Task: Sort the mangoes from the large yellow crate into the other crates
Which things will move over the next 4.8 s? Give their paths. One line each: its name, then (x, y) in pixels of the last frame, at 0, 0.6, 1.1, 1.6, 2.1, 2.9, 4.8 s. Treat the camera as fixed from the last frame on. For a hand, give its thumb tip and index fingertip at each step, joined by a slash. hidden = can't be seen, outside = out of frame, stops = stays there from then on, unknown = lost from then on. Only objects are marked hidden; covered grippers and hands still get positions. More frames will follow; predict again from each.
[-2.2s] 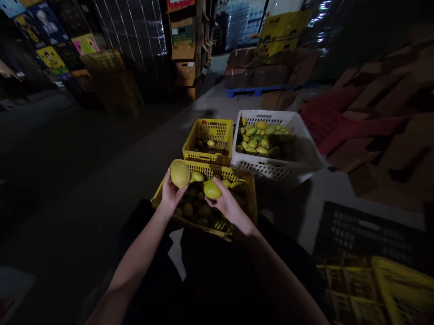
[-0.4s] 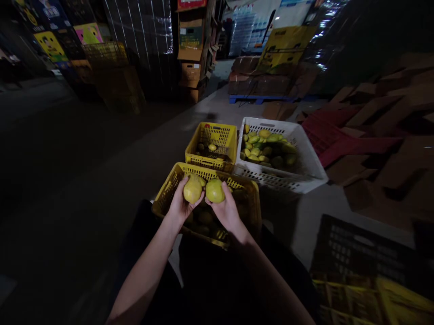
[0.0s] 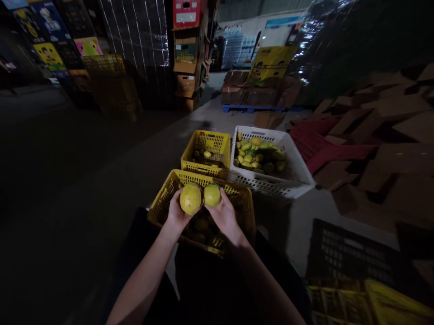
large pale yellow mango: (191, 199) (192, 212) (212, 197) (212, 191) (209, 190) (210, 193) hidden
small yellow-green mango: (212, 195) (198, 191) (186, 187) (192, 190) (190, 188) (191, 193) hidden
left hand: (185, 188)/(191, 182) (192, 194)/(189, 194) (195, 195)/(182, 180) (198, 200)/(189, 183) (180, 187)/(183, 181) (195, 194)/(189, 187) unknown
right hand: (219, 186)/(211, 185) (182, 225)/(190, 196) (203, 202)/(215, 184) (204, 198)/(215, 182) (214, 194)/(212, 184) (211, 192)/(208, 189) unknown

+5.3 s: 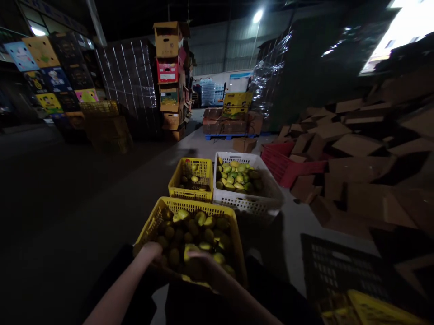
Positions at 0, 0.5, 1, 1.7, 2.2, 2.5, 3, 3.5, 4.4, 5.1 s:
green-tipped yellow mango: hidden hidden hidden (189, 256) (188, 243) (209, 225) (218, 223) (216, 218) (206, 219) (208, 210)
left hand: (171, 262)/(168, 257) (161, 249)/(164, 249) (159, 258)/(161, 254) (187, 262)/(187, 251) (194, 238)/(187, 243) (192, 204)/(193, 220) (174, 268)/(174, 254) unknown

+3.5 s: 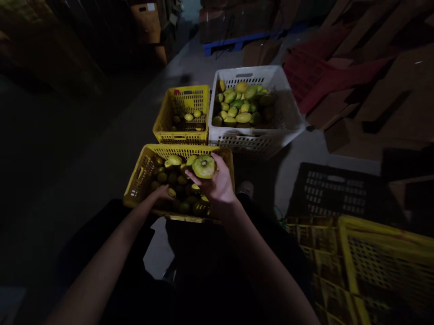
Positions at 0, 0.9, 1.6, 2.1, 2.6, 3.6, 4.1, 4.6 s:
green-tipped yellow mango: (204, 166) (191, 169) (189, 162) (181, 169) (178, 173) (177, 168) (181, 169) (181, 170)
round yellow mango: hidden (149, 164) (149, 165) (152, 175) (153, 176) (148, 166) (145, 169) (154, 170)
right hand: (209, 154)/(207, 157) (195, 159)/(189, 163) (171, 173)/(187, 148) (166, 181)/(179, 155) (170, 179)/(171, 162) (172, 169)/(181, 156) (186, 155)/(178, 160) (186, 154)/(179, 160)

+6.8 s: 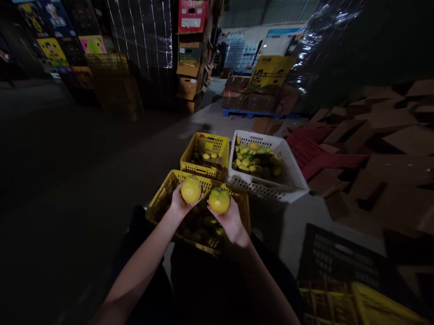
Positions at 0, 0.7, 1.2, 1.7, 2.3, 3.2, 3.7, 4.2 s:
green-tipped yellow mango: (219, 200) (224, 196) (218, 195) (223, 197) (226, 216) (221, 198) hidden hidden
round yellow mango: (191, 190) (192, 191) (191, 186) (189, 188) (191, 212) (189, 192) (180, 192) (181, 195)
left hand: (186, 181)/(194, 178) (189, 181)/(200, 179) (181, 180)/(194, 179) (182, 176)/(194, 176) (191, 186)/(201, 194) (183, 184)/(189, 175) (175, 186)/(179, 178) (175, 189)/(182, 183)
right hand: (221, 191)/(220, 191) (229, 186)/(223, 188) (224, 187)/(219, 186) (232, 184)/(222, 185) (239, 196)/(218, 208) (226, 192)/(223, 187) unknown

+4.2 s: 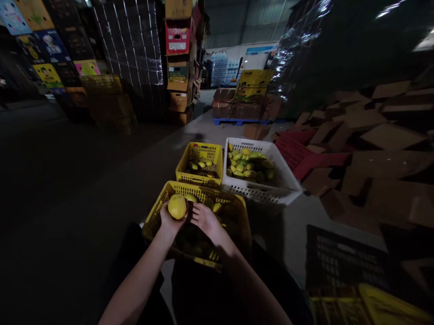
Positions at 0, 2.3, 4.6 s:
left hand: (171, 201)/(178, 194) (170, 232)/(169, 223) (193, 220)/(190, 224)
right hand: (194, 204)/(191, 204) (234, 207)/(234, 206) (238, 203)/(240, 204)

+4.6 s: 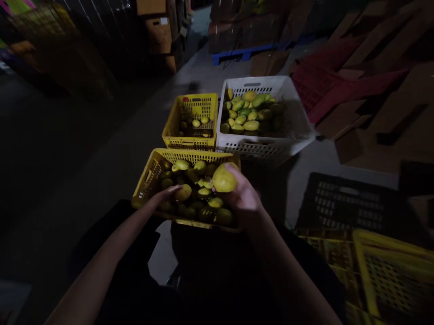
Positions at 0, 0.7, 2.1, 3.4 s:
mottled yellow mango: (224, 178) (192, 248) (204, 146) (194, 154)
oval yellow mango: (182, 192) (171, 243) (176, 151) (169, 148)
left hand: (184, 186)/(183, 189) (161, 245)/(176, 229) (171, 147)/(180, 145) (157, 137)/(172, 137)
right hand: (221, 168)/(226, 167) (191, 229)/(192, 228) (205, 127)/(204, 132) (202, 129)/(192, 141)

